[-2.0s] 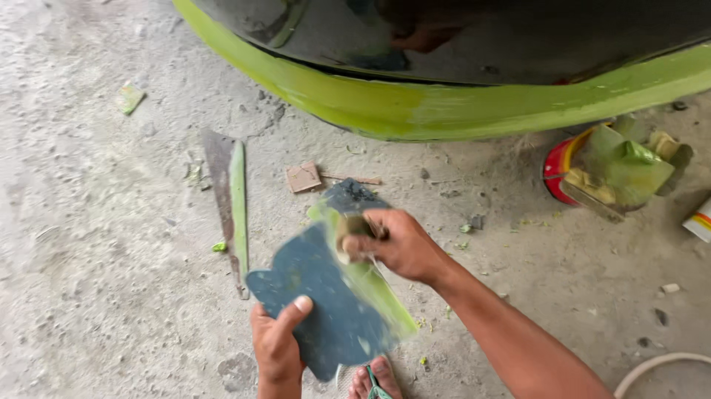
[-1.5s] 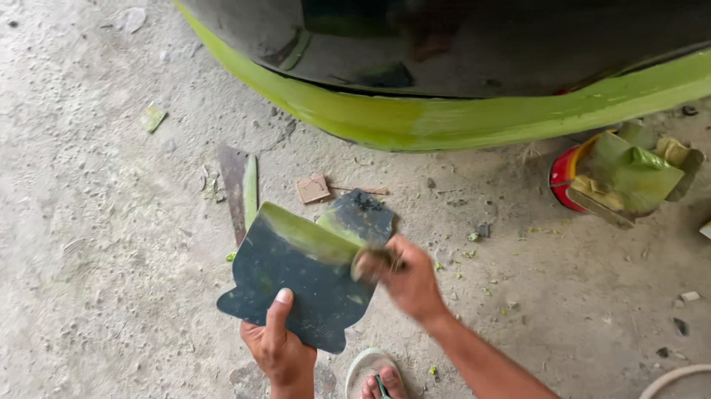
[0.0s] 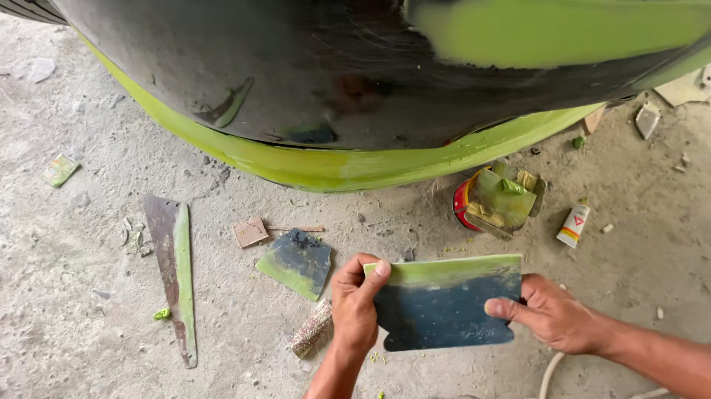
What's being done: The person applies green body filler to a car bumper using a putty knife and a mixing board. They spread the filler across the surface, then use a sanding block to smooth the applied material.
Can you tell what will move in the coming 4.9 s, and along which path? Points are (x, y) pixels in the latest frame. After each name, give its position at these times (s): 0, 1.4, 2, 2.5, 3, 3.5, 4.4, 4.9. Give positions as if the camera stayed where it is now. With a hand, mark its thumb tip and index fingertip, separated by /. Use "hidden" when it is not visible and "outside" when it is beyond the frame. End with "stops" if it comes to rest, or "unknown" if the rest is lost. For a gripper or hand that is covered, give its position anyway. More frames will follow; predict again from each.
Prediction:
large blue-grey plastic spreader: (447, 303) (520, 258) (477, 189) (473, 185) (475, 184) (476, 185) (478, 186) (483, 180)
left hand: (386, 264)/(384, 278) (510, 257)/(505, 276) (474, 245)/(438, 172) (475, 238)/(438, 171) (484, 238)/(444, 171) (485, 239)/(445, 171) (488, 239)/(449, 174) (499, 233)/(459, 169)
right hand: (489, 306)/(542, 304) (527, 281)/(519, 232) (492, 215)/(491, 176) (490, 218)/(487, 173) (495, 220)/(491, 173) (499, 221)/(491, 173) (501, 222)/(492, 176) (504, 214)/(499, 169)

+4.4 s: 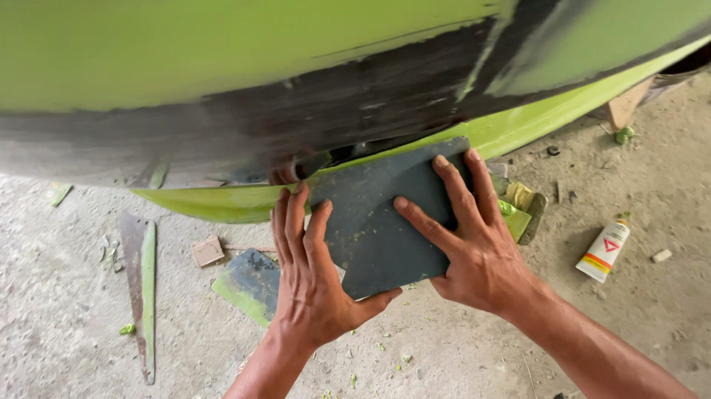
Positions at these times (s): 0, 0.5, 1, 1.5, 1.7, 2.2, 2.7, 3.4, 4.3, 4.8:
right hand: (439, 257)/(402, 203) (446, 247)/(411, 194) (454, 250)/(432, 177) (453, 248)/(430, 182) (447, 249)/(430, 186) (440, 250)/(431, 195) (444, 246)/(426, 188) (447, 247)/(429, 186) (446, 252)/(432, 188) (442, 254)/(427, 180)

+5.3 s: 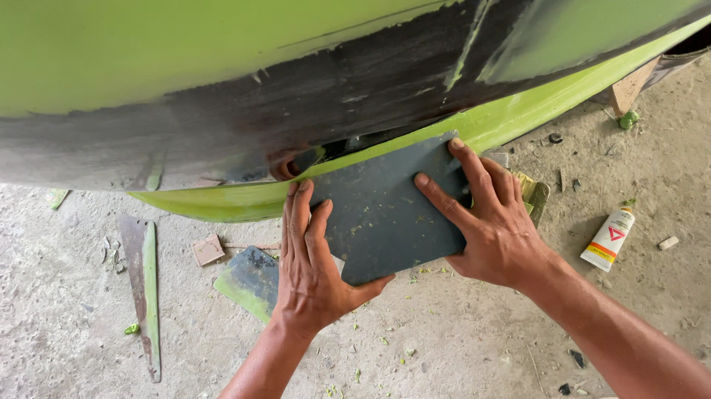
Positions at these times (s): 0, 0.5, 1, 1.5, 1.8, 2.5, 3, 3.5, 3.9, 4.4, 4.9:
large blue-grey plastic spreader: (388, 208) (389, 216) (393, 226) (394, 230) (393, 235) (387, 208) (387, 200) (389, 202) (386, 206) (387, 204) (388, 212)
left hand: (393, 271)/(327, 202) (395, 276)/(332, 211) (400, 292)/(337, 214) (399, 305)/(337, 213) (397, 310)/(336, 218) (394, 272)/(337, 207) (388, 257)/(340, 202) (391, 268)/(337, 200) (394, 268)/(332, 202) (392, 270)/(332, 199) (392, 277)/(335, 208)
right hand: (444, 243)/(422, 181) (445, 251)/(422, 191) (454, 259)/(421, 193) (455, 271)/(422, 192) (451, 275)/(422, 198) (438, 247)/(429, 189) (433, 231)/(426, 182) (438, 241)/(428, 183) (444, 240)/(430, 177) (430, 255)/(424, 163) (432, 254)/(428, 169)

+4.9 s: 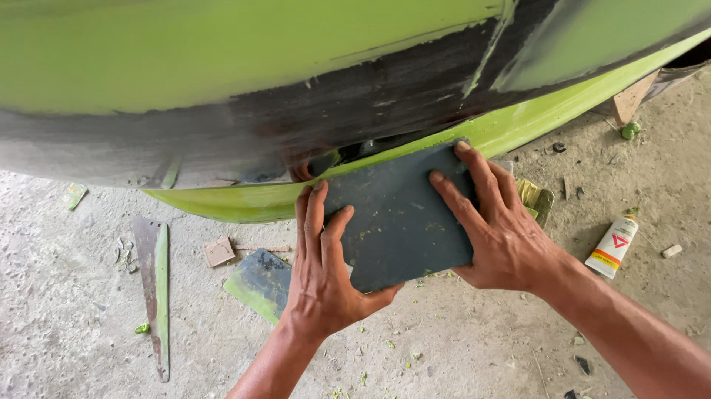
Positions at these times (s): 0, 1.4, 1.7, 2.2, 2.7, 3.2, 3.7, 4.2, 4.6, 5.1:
large blue-grey plastic spreader: (398, 214) (392, 207) (393, 208) (394, 212) (396, 223) (404, 232) (409, 233) (401, 302) (375, 327) (389, 330)
wide putty knife with a blob of green filler: (525, 214) (525, 214) (525, 214) (525, 214) (525, 214) (525, 214) (525, 214) (525, 214) (525, 214) (529, 244)
left hand: (401, 276)/(349, 209) (397, 268)/(345, 202) (393, 263)/(345, 204) (394, 262)/(348, 209) (400, 277)/(352, 215) (403, 299)/(355, 219) (402, 307)/(355, 220) (390, 367)/(365, 285) (350, 354)/(358, 334) (371, 361)/(357, 310)
right hand: (440, 255)/(437, 173) (441, 239)/(432, 169) (440, 235)/(431, 173) (441, 238)/(430, 182) (439, 254)/(429, 187) (455, 278)/(429, 189) (462, 284)/(429, 191) (446, 338)/(416, 258) (501, 293)/(511, 284) (524, 279)/(533, 279)

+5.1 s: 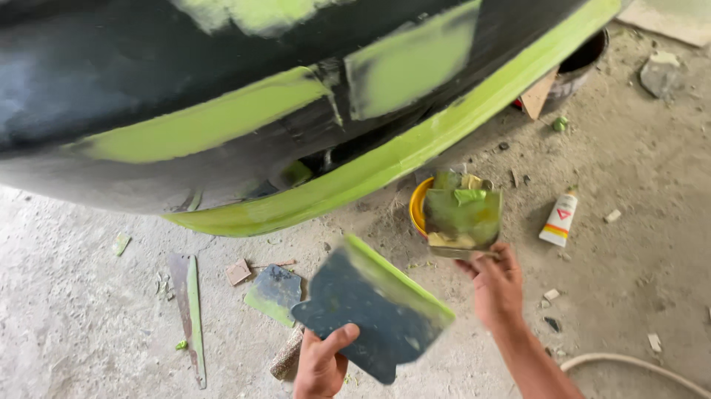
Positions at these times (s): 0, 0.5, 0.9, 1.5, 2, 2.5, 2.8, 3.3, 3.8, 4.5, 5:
large blue-grey plastic spreader: (373, 308) (367, 290) (380, 301) (419, 312) (401, 312) (309, 306) (282, 316) stops
wide putty knife with a blob of green filler: (462, 221) (489, 251) (478, 252) (493, 229) (479, 256) (524, 234) (500, 245) (401, 283) (385, 297) (375, 309) (341, 312)
stained metal putty knife: (464, 182) (464, 182) (464, 182) (464, 182) (464, 182) (464, 182) (464, 182) (464, 182) (502, 206) (421, 153) (357, 183)
left hand: (356, 327)/(345, 295) (368, 316)/(334, 294) (389, 327)/(360, 301) (415, 335)/(409, 336) (399, 336)/(386, 319) (296, 315)/(294, 314) (264, 327)/(237, 341) (418, 313)/(414, 293) (387, 324)/(382, 318) (375, 316)/(382, 312) (344, 318)/(354, 317)
right hand: (478, 253)/(484, 252) (506, 261)/(513, 240) (492, 256)/(502, 236) (509, 243)/(509, 219) (495, 256)/(499, 238) (542, 240)/(543, 219) (523, 252)/(518, 234) (477, 209)/(496, 199) (517, 207)/(520, 202) (434, 138)/(452, 123) (372, 167)/(378, 159)

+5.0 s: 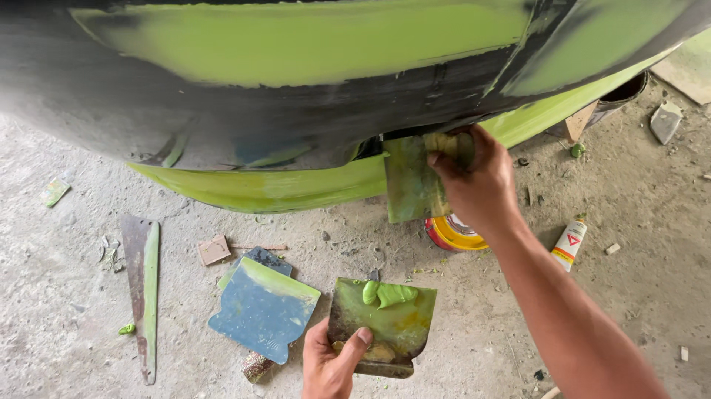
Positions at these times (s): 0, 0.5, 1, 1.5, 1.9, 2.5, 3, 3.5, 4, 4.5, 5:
wide putty knife with a blob of green filler: (382, 326) (402, 326) (397, 319) (389, 315) (409, 320) (393, 311) (395, 310) (396, 312) (403, 300) (414, 306) (420, 302)
stained metal putty knife: (424, 175) (483, 298) (516, 263) (550, 224) (523, 285) (480, 158) (477, 154) (469, 174) (483, 200) (512, 251) (489, 313)
left hand: (368, 328)/(374, 327) (393, 330)/(394, 312) (390, 330)/(384, 299) (381, 321)/(373, 297) (400, 323)/(392, 307) (388, 317)/(374, 291) (387, 316)/(371, 291) (388, 318)/(370, 295) (397, 304)/(395, 291) (405, 308)/(402, 283) (408, 301)/(406, 276)
right hand: (430, 160)/(439, 152) (511, 294)/(503, 292) (531, 264)/(511, 252) (589, 241)/(546, 196) (544, 293)/(504, 284) (464, 192)/(463, 152) (460, 194)/(456, 150) (451, 208)/(449, 166) (483, 217)/(463, 192) (503, 281)/(494, 246) (465, 329)/(472, 338)

